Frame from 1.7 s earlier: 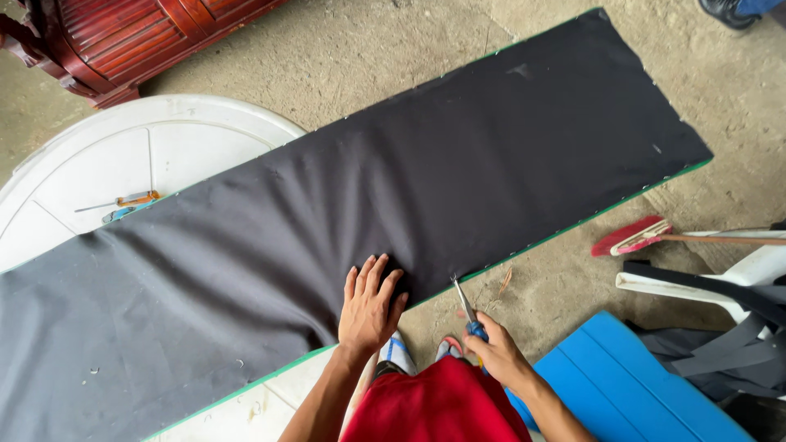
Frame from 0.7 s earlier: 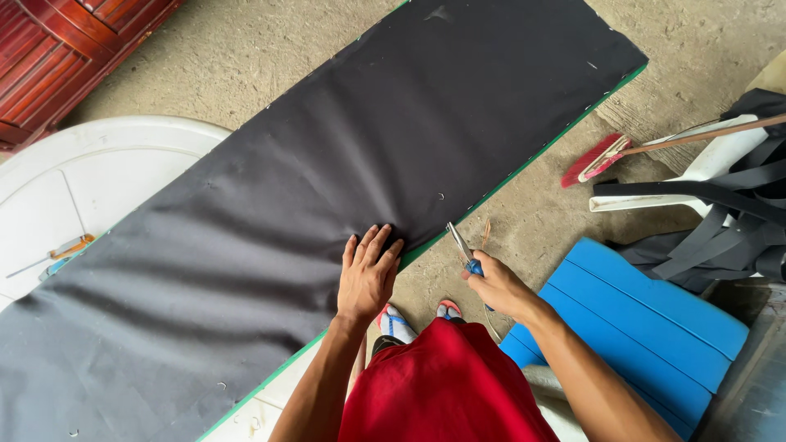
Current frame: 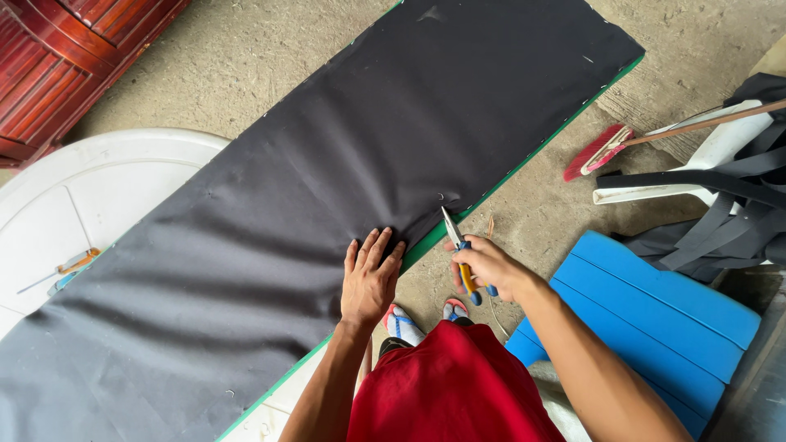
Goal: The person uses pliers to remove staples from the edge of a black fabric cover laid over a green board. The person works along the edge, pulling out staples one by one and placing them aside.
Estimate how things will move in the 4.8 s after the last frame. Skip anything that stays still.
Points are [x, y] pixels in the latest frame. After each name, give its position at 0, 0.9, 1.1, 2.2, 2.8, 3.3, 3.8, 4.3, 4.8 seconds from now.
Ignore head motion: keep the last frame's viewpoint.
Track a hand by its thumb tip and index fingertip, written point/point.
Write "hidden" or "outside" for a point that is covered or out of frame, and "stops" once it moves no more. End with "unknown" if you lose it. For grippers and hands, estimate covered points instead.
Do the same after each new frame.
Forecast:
blue and yellow needle-nose pliers: [464, 253] [491, 250] [489, 244] [494, 239] [498, 240] [490, 233] [489, 222] [488, 236] [500, 244]
black fabric cover: [325, 215] [339, 206] [336, 205] [335, 191] [336, 189] [337, 188] [338, 189] [341, 186] [351, 179]
left hand: [399, 260]/[401, 241] [436, 241]/[431, 227] [447, 232]/[439, 224] [446, 229]/[439, 220] [440, 230]/[439, 224] [444, 225]/[440, 218] [447, 222]/[439, 217] [447, 231]/[444, 223] [432, 213]/[420, 223]
right hand: [458, 256]/[447, 251] [482, 262]/[479, 246] [483, 256]/[482, 242] [479, 245]/[475, 231] [487, 249]/[483, 233] [481, 219]/[462, 218] [471, 221]/[481, 211] [479, 231]/[467, 221] [482, 251]/[473, 242]

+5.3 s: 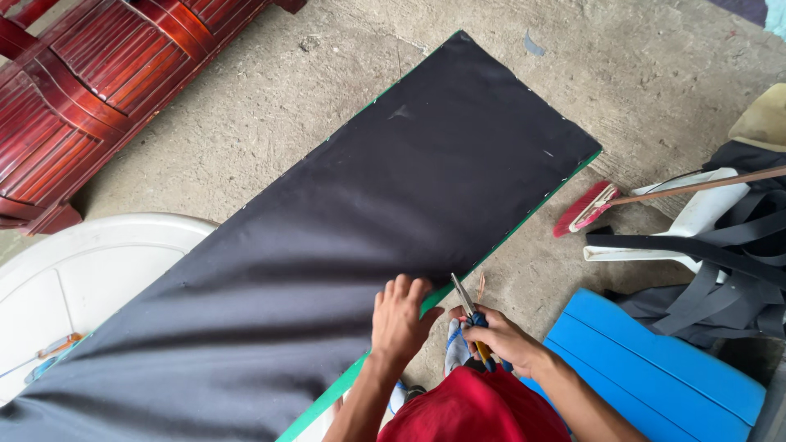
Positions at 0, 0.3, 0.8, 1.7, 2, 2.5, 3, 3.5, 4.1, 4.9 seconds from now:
blue and yellow needle-nose pliers: [478, 320] [479, 326] [493, 306] [492, 307] [482, 311] [489, 309] [487, 304] [487, 310] [479, 300] [491, 286]
left hand: [438, 309]/[428, 287] [431, 288]/[436, 278] [427, 304]/[434, 287] [427, 303]/[434, 289] [426, 304]/[432, 289] [424, 308]/[430, 294] [424, 308]/[430, 293] [425, 308]/[430, 293] [425, 308]/[430, 293] [420, 304]/[425, 293]
right hand: [465, 334]/[451, 320] [469, 337]/[454, 319] [489, 318]/[472, 302] [484, 307]/[467, 304] [474, 310]/[455, 305] [487, 320]/[467, 305] [485, 315]/[462, 302] [487, 323]/[462, 311] [472, 305]/[453, 298] [474, 289]/[474, 274]

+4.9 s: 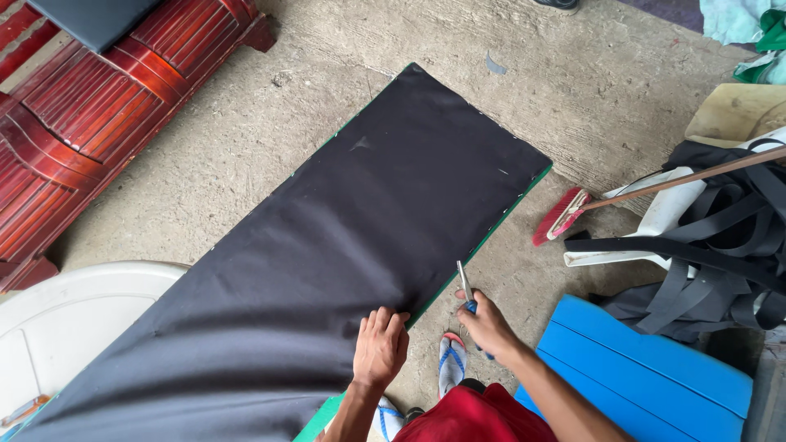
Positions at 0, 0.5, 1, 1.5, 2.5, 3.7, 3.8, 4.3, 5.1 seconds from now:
blue and yellow needle-nose pliers: [472, 303] [478, 307] [482, 307] [479, 305] [486, 313] [227, 370] [191, 386] [104, 423] [125, 430]
black fabric cover: [309, 285] [310, 285] [312, 284] [301, 303] [303, 301] outside outside outside outside
left hand: [402, 329]/[406, 316] [399, 328]/[404, 316] [400, 328]/[403, 317] [402, 336]/[406, 323] [401, 341]/[403, 329] outside outside outside outside
right hand: [455, 307]/[454, 292] [468, 318]/[463, 302] [463, 305]/[458, 308] [461, 306]/[453, 301] [477, 318]/[458, 317] [231, 392]/[219, 371] [193, 407]/[186, 383] [103, 439]/[106, 431] outside/[120, 433]

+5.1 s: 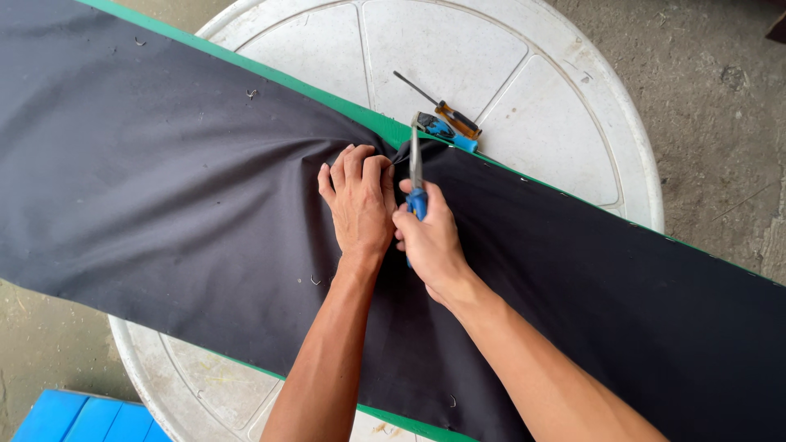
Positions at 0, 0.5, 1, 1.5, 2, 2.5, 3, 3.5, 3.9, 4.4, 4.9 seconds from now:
blue and yellow needle-nose pliers: [416, 194] [453, 200] [443, 200] [477, 226] [479, 214] [502, 233] [512, 237] [530, 405] [530, 348] [529, 268] [530, 253]
black fabric cover: [375, 276] [378, 275] [379, 275] [380, 278] [379, 277] [385, 279] [387, 280] [384, 282] [402, 283] [408, 288] [411, 291]
left hand: [391, 169]/[386, 163] [389, 166]/[386, 159] [387, 170]/[385, 162] [381, 176]/[386, 159] [379, 176]/[384, 160] [378, 175]/[383, 162] [381, 175]/[385, 163] [374, 177]/[377, 172] [453, 185]/[441, 166] [452, 250]/[436, 248] [405, 402]/[405, 380]
right hand: [401, 213]/[405, 185] [443, 204]/[434, 190] [430, 208]/[434, 191] [469, 238]/[457, 213] [461, 224]/[463, 212] [494, 235]/[484, 218] [492, 240]/[496, 225] [515, 400]/[514, 384] [551, 431]/[552, 413] [525, 286]/[510, 257] [526, 262]/[506, 242]

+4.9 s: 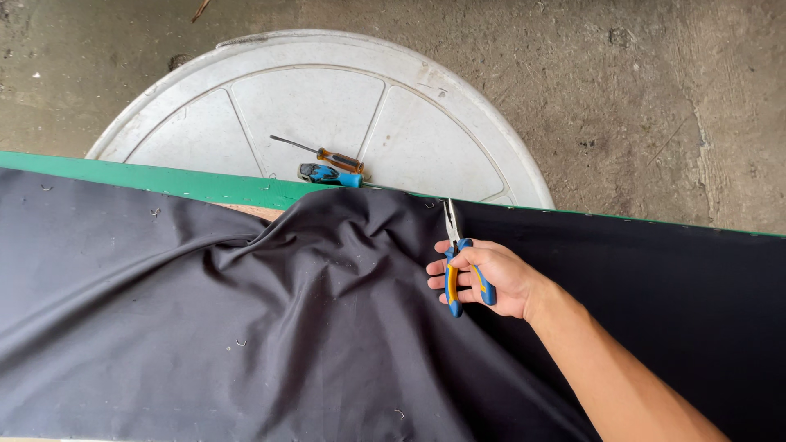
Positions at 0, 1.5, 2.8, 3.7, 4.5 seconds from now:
blue and yellow needle-nose pliers: [459, 253] [515, 257] [554, 268] [567, 265] [598, 263]
black fabric cover: [368, 319] [411, 320] [432, 312] [451, 306] [453, 304]
left hand: [386, 429]/[382, 408] [407, 254]/[403, 248] [396, 245]/[397, 240] [386, 243]/[387, 239] [386, 242]/[387, 237]
right hand: [456, 263]/[439, 249] [504, 257]/[491, 253] [541, 268]/[535, 252] [554, 259]/[549, 250] [585, 253]/[579, 262]

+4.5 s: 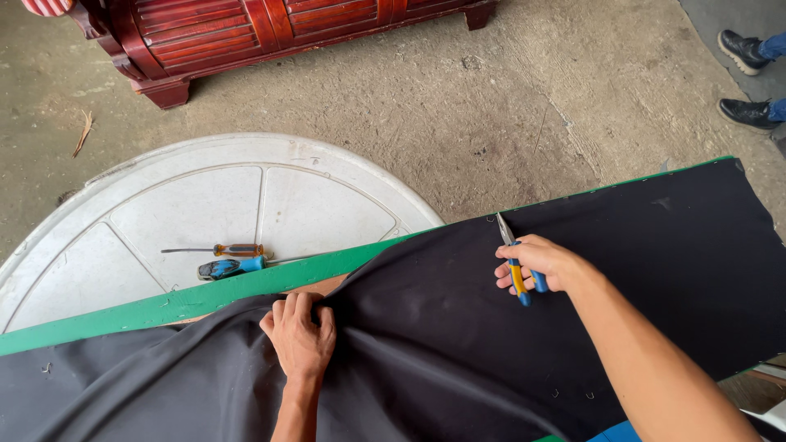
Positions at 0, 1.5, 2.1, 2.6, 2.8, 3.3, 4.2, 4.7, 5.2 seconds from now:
blue and yellow needle-nose pliers: [515, 254] [539, 241] [548, 241] [553, 236] [547, 239] [558, 239] [546, 243] [544, 250] [544, 260]
black fabric cover: [405, 341] [423, 333] [421, 328] [424, 329] [429, 324] [459, 316] [481, 309] stops
left hand: [320, 307]/[320, 302] [305, 306]/[307, 302] [296, 304]/[299, 300] [293, 305]/[297, 301] [290, 302]/[293, 298] [355, 285]/[344, 264] [484, 231]/[468, 216] [484, 229]/[477, 224] [478, 225]/[471, 218]
right hand: [501, 250]/[501, 259] [519, 235]/[522, 240] [547, 250]/[537, 240] [547, 241]/[540, 234] [536, 248]/[536, 237] [552, 242]/[543, 234] [542, 257]/[536, 247] [544, 256]/[528, 249] [539, 272]/[528, 256]

